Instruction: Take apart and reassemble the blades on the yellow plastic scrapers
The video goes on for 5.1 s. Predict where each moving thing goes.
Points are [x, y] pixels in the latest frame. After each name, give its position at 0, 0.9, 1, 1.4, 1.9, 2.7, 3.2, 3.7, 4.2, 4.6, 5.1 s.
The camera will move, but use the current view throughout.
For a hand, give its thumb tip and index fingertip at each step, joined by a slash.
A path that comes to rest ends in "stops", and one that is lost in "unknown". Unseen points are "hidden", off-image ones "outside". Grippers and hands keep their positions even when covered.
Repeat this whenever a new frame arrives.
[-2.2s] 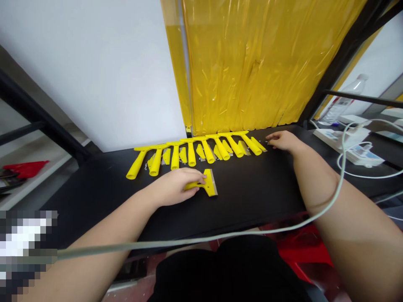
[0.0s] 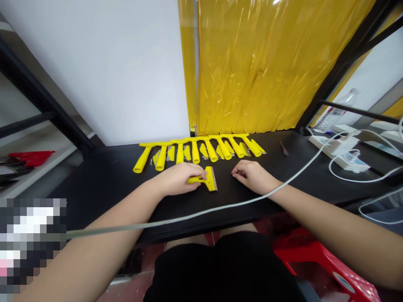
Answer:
yellow plastic scraper: [203, 180] [203, 180] [203, 180] [203, 180] [205, 179] [213, 178] [209, 174] [206, 172] [205, 172] [205, 172] [207, 168]
left hand: [199, 184]/[206, 183] [197, 184]/[207, 179] [196, 184]/[207, 180] [198, 183]/[207, 181] [200, 182]/[208, 182] [205, 181]/[214, 182] [201, 178]/[207, 179] [198, 176]/[203, 178] [197, 176]/[204, 177] [196, 176]/[204, 177] [198, 173]/[206, 173]
right hand: [235, 174]/[232, 176] [223, 175]/[221, 172] [222, 176]/[219, 172] [219, 176]/[217, 175] [215, 167]/[215, 167] [212, 169]/[213, 161] [216, 163]/[217, 164] [223, 173]/[218, 172] [226, 171]/[221, 170] [225, 171]/[222, 171] [212, 172]/[212, 171]

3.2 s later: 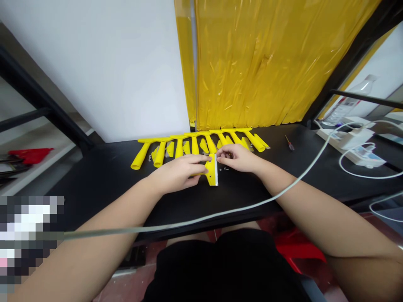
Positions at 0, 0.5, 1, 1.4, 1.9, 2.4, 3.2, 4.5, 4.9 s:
yellow plastic scraper: [208, 170] [205, 168] [205, 168] [205, 168] [206, 164] [210, 157] [209, 158] [189, 172] [186, 168]
left hand: [200, 175]/[207, 176] [197, 172]/[202, 174] [196, 172]/[203, 173] [195, 173]/[203, 174] [197, 169]/[206, 169] [200, 165]/[209, 163] [197, 168]/[212, 166] [205, 162]/[197, 151] [200, 158]/[191, 147]
right hand: [217, 159]/[217, 160] [223, 168]/[218, 168] [227, 166]/[222, 165] [226, 166]/[223, 167] [212, 168]/[212, 167] [211, 166]/[218, 151] [230, 172]/[226, 169] [213, 156]/[217, 155] [238, 136]/[242, 135]

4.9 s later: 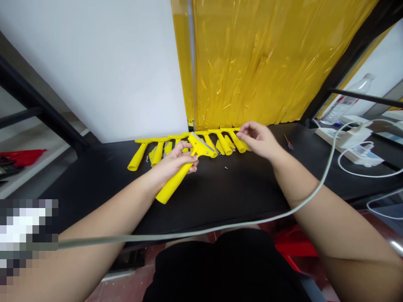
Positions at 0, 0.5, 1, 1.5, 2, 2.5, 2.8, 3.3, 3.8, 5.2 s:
yellow plastic scraper: [184, 169] [177, 165] [177, 164] [178, 166] [178, 166] [179, 170] [179, 168] stops
small red-handled screwdriver: [288, 143] [263, 144] [238, 146] [214, 148] [214, 147] [215, 149] [215, 146] [215, 145] [216, 147] [224, 154]
left hand: [199, 160]/[190, 148] [192, 153]/[182, 143] [191, 151]/[181, 142] [191, 153]/[182, 142] [192, 153]/[182, 143] [196, 157]/[184, 147] [195, 158]/[184, 147] stops

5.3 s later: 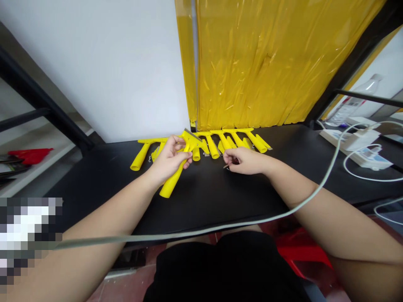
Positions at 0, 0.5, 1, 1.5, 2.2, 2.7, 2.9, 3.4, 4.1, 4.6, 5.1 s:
yellow plastic scraper: [179, 167] [182, 170] [186, 177] [187, 179] [185, 171] [185, 170] [185, 171] [186, 173] [181, 163] stops
small red-handled screwdriver: [232, 163] [227, 161] [218, 151] [211, 154] [218, 147] [217, 147] [218, 147] [219, 147] [213, 144] stops
tiny silver screw: [227, 169] [227, 167] [210, 157] [205, 158] hidden hidden hidden hidden hidden hidden hidden
left hand: [194, 155]/[183, 145] [197, 161]/[191, 151] [204, 167]/[198, 158] [207, 171]/[201, 160] [201, 160]/[193, 153] [200, 159]/[191, 152] [201, 159]/[191, 152] [201, 160]/[191, 152] [195, 158]/[188, 147] stops
right hand: [232, 167]/[230, 165] [231, 170]/[229, 169] [214, 158]/[212, 156] [205, 161]/[210, 157] [219, 152]/[223, 148] [220, 151]/[224, 149] [220, 151]/[226, 150] [221, 150]/[226, 150] [217, 150]/[220, 146] [214, 143]/[218, 152] [214, 147]/[218, 149]

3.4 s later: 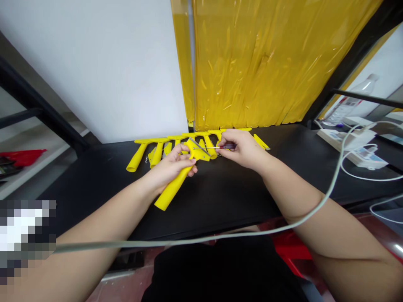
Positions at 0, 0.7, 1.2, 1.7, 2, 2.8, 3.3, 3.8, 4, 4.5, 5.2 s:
yellow plastic scraper: [183, 174] [178, 164] [177, 164] [176, 166] [176, 165] [175, 164] [175, 164] [175, 161] [175, 159] [174, 168] [175, 169]
small red-handled screwdriver: [217, 148] [210, 145] [210, 147] [209, 146] [209, 145] [209, 145] [208, 147] [208, 148] [208, 147] [211, 144] [211, 146]
left hand: [198, 161]/[188, 153] [192, 159]/[184, 148] [192, 160]/[184, 148] [190, 159]/[182, 147] [189, 158]/[181, 146] stops
right hand: [219, 150]/[224, 151] [214, 151]/[218, 147] [212, 143]/[216, 153] [211, 148]/[216, 150] [212, 145]/[218, 152] [211, 147]/[217, 148] [208, 150]/[213, 152] [205, 149]/[213, 158] [205, 147]/[216, 157] [213, 147]/[217, 150] [213, 150]/[218, 150]

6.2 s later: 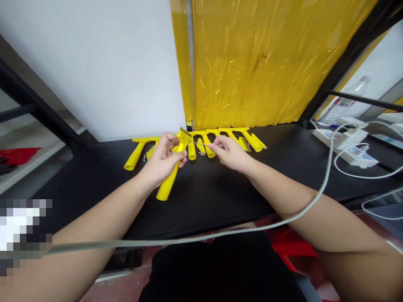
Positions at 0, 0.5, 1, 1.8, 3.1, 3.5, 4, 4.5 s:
yellow plastic scraper: [174, 168] [172, 168] [170, 164] [191, 161] [264, 136] [262, 138] [262, 138] hidden
small red-handled screwdriver: [209, 145] [210, 148] [202, 173] [202, 169] stops
left hand: [189, 155]/[175, 142] [189, 155]/[175, 141] [180, 145]/[173, 139] [185, 143]/[179, 137] [185, 150]/[177, 147] stops
right hand: [208, 145]/[216, 150] [207, 146]/[215, 151] [205, 175]/[209, 173] [196, 165]/[197, 158] [260, 137]/[261, 137] stops

